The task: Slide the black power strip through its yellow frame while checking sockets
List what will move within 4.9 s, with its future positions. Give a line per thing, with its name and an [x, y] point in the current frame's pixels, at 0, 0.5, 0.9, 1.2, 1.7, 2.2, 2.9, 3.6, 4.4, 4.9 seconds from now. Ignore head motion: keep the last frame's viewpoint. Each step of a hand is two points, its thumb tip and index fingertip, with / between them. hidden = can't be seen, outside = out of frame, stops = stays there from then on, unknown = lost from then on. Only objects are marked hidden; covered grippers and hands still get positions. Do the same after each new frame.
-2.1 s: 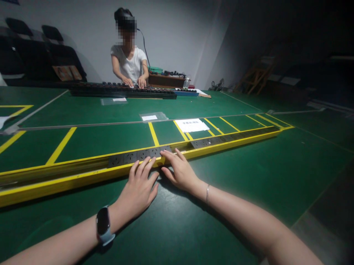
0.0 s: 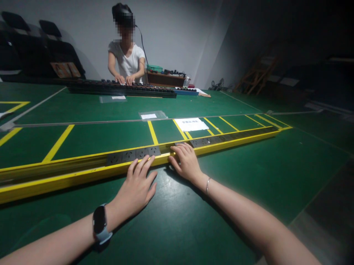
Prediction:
black socket module: [180, 146] [181, 145] [186, 145] stops
black socket module: [154, 151] [154, 151] [154, 151] [154, 151] [154, 151] [154, 151] [159, 150] [160, 150] [165, 149] [166, 148]
right hand: [171, 157]/[170, 149] [168, 159]/[169, 149] [171, 155]/[173, 146] [172, 154]/[175, 146] [171, 156]/[173, 147] [161, 175]/[155, 159] [166, 167]/[161, 158] [165, 166]/[158, 159] stops

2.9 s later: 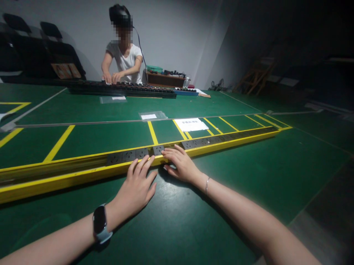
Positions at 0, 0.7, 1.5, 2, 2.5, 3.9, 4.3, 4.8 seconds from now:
long yellow frame: [161, 157] [161, 157] [161, 157] [161, 157] [161, 157] [170, 155] [182, 152] [181, 153]
black socket module: [195, 143] [195, 143] [195, 143] [195, 143] [195, 143] [203, 141] [212, 139] [211, 139]
black socket module: [186, 145] [186, 145] [186, 145] [186, 145] [186, 145] [196, 143] [205, 141] [205, 141]
black socket module: [158, 150] [159, 150] [165, 149] [166, 148] [168, 148] [187, 145] [198, 142] [197, 143]
black socket module: [142, 153] [142, 153] [142, 153] [142, 153] [142, 153] [153, 152] [167, 149] [166, 149]
black socket module: [128, 156] [128, 156] [128, 156] [128, 156] [128, 156] [141, 154] [157, 151] [156, 151]
black socket module: [114, 159] [114, 159] [114, 159] [114, 159] [114, 159] [128, 156] [145, 153] [144, 153]
right hand: [165, 167]/[161, 158] [164, 166]/[158, 159] [162, 169]/[156, 158] [163, 168]/[158, 157] [161, 167]/[160, 156] [175, 155]/[175, 155] [178, 154]/[180, 154] [170, 162]/[167, 153]

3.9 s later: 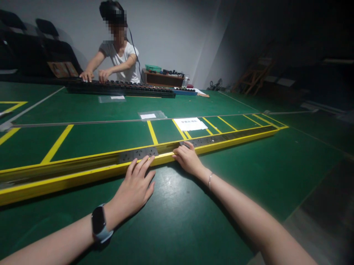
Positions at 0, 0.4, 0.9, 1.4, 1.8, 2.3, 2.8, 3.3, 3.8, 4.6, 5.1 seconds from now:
long yellow frame: [169, 155] [180, 152] stops
black socket module: [201, 141] [210, 139] stops
black socket module: [194, 143] [203, 140] stops
black socket module: [185, 144] [196, 142] stops
black socket module: [152, 152] [166, 149] [165, 149] [165, 149] [165, 149] [169, 146] [170, 147] [174, 146] [177, 145] [184, 143] [186, 143]
black socket module: [140, 154] [155, 151] stops
black socket module: [127, 156] [143, 153] stops
right hand: [173, 155]/[174, 155] [177, 154]/[178, 154] [169, 162]/[165, 153] [168, 161]/[161, 152] [170, 159]/[163, 151] [173, 160]/[165, 153] [167, 162]/[163, 155] [172, 159]/[168, 153] [170, 160]/[166, 152] [171, 154]/[172, 146] [174, 150]/[175, 144]

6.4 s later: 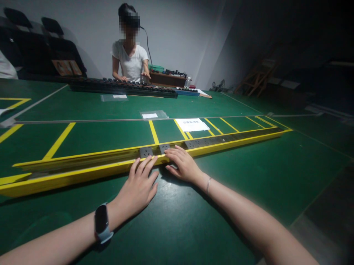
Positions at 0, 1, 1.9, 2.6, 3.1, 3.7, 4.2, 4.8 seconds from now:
black socket module: [164, 149] [168, 148] [173, 147] [181, 146] stops
black socket module: [146, 152] [146, 152] [146, 152] [146, 152] [146, 152] [145, 153] [147, 152] [165, 148]
right hand: [167, 167]/[163, 156] [167, 168]/[162, 156] [168, 160]/[167, 152] [173, 154]/[174, 149] [165, 165]/[160, 156] [146, 171]/[138, 159] [145, 168]/[140, 159] [154, 160]/[156, 156]

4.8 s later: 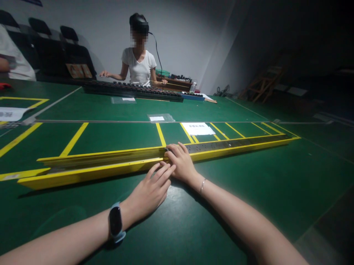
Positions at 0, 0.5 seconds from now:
right hand: [163, 161]/[164, 157] [169, 154]/[172, 157]

